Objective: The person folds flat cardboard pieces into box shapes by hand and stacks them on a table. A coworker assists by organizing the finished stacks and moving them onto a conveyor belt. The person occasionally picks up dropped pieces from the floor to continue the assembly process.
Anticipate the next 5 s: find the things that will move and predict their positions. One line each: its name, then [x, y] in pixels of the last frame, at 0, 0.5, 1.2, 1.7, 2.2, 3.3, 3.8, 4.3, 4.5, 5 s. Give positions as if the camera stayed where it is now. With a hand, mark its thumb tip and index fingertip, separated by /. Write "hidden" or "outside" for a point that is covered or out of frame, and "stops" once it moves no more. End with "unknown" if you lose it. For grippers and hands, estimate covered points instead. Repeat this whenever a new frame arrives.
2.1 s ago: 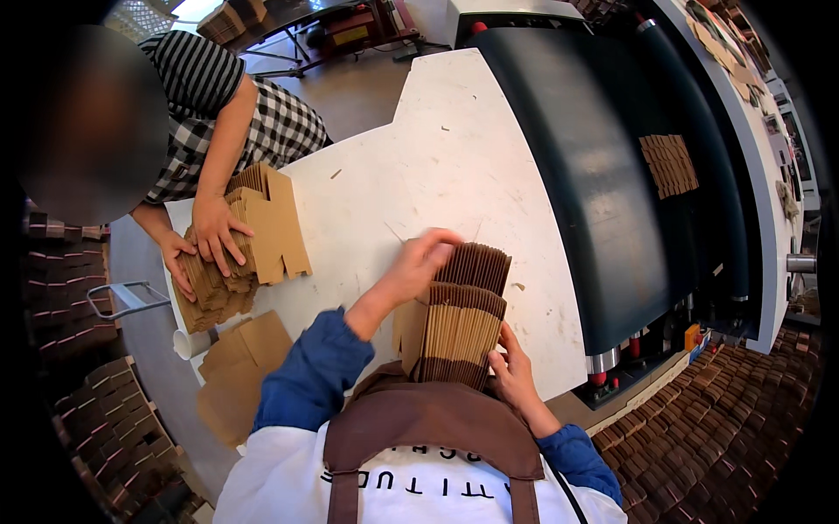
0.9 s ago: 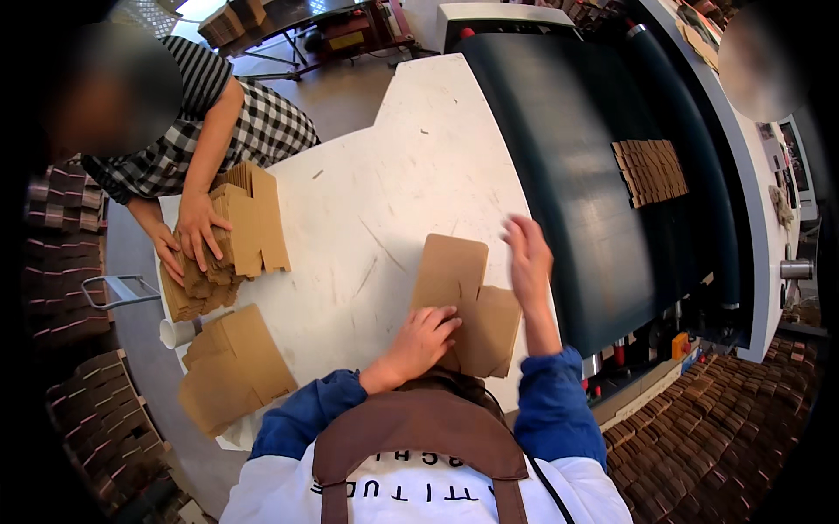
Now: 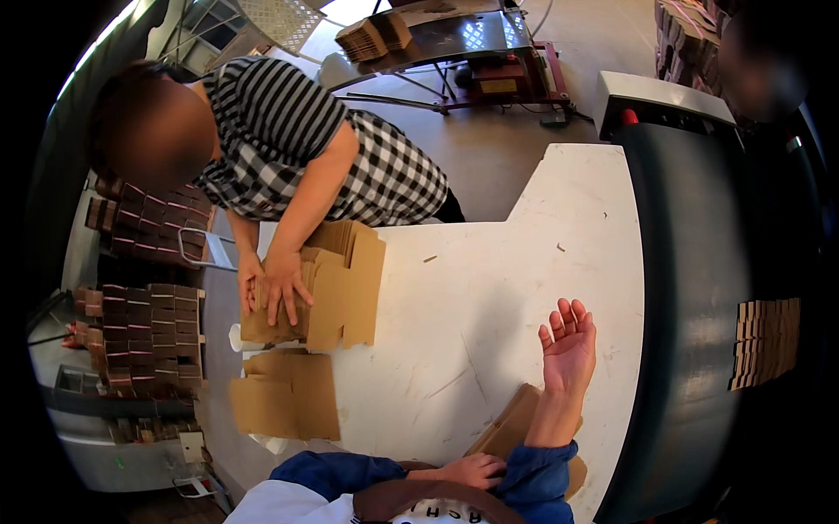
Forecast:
stack of flat brown cardboard box blanks: [518, 430] [512, 434] [533, 452] [510, 434] [521, 443] [520, 421] [528, 423] [551, 449] [551, 452] [471, 443]
left hand: [488, 487]/[503, 478] [483, 487]/[496, 481] [499, 478]/[515, 465] [496, 491]/[525, 474] [496, 453]/[493, 405] [503, 466]/[489, 417] [508, 467]/[495, 418] [525, 474]/[514, 420] [527, 472]/[513, 418] [430, 454]/[447, 418]
right hand: [591, 316]/[577, 304] [600, 330]/[592, 318] [623, 449]/[621, 439] [540, 464]/[574, 454] [568, 451]/[604, 433] [574, 307]/[558, 298] [601, 308]/[584, 295] [601, 471]/[589, 465] [606, 472]/[589, 456] [523, 460]/[524, 430]

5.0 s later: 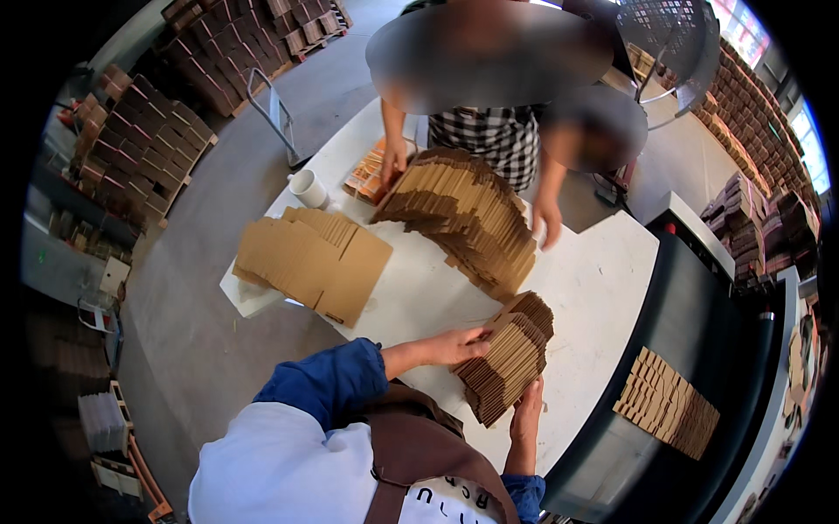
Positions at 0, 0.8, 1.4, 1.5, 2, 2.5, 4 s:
stack of flat brown cardboard box blanks: [506, 358] [338, 268] [360, 275] [365, 277] [357, 271] [359, 272] [368, 277]
left hand: [491, 348]/[496, 332] [315, 275]/[317, 257] [266, 246]/[264, 227] [284, 264]/[290, 246] [327, 290]/[337, 280] [329, 294]/[339, 281] [390, 315]/[398, 312]
right hand: [538, 383]/[535, 368] [358, 287]/[379, 279] [352, 297]/[389, 293] [355, 298]/[389, 296] [364, 302]/[388, 296] [365, 303]/[388, 296] [381, 326]/[409, 309]

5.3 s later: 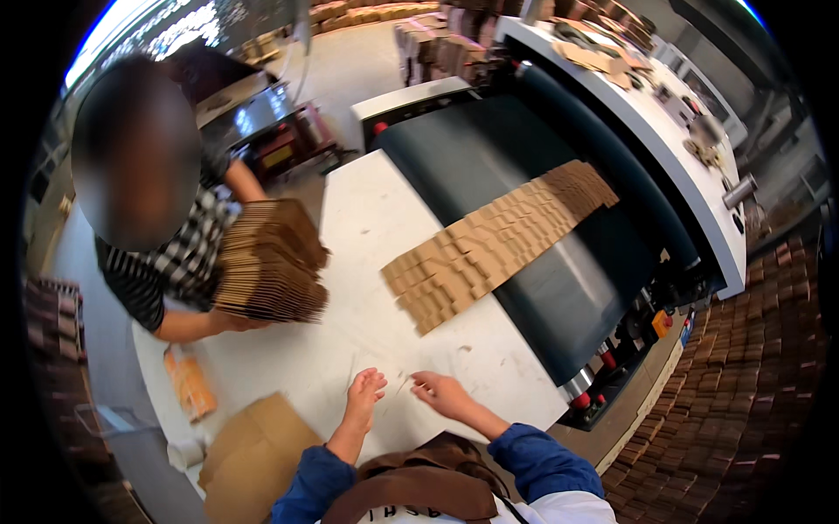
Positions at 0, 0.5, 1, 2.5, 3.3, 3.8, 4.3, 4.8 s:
batch of flat brown cardboard box blanks: [496, 245] [534, 213] [559, 195] [431, 419] [429, 374] [413, 373] [392, 355] [402, 367]
left hand: [369, 374]/[369, 369] [405, 284]/[405, 287] [535, 214]/[531, 213] [413, 459]/[397, 423] [412, 448]/[399, 387] [414, 410]/[418, 387] [418, 428]/[422, 419] [423, 431]/[429, 420]
right hand: [412, 391]/[412, 378] [505, 299]/[500, 291] [575, 178]/[586, 174] [470, 409]/[477, 373] [464, 378]/[463, 362] [470, 349]/[467, 353] [349, 256]/[345, 254] [388, 251]/[376, 251]

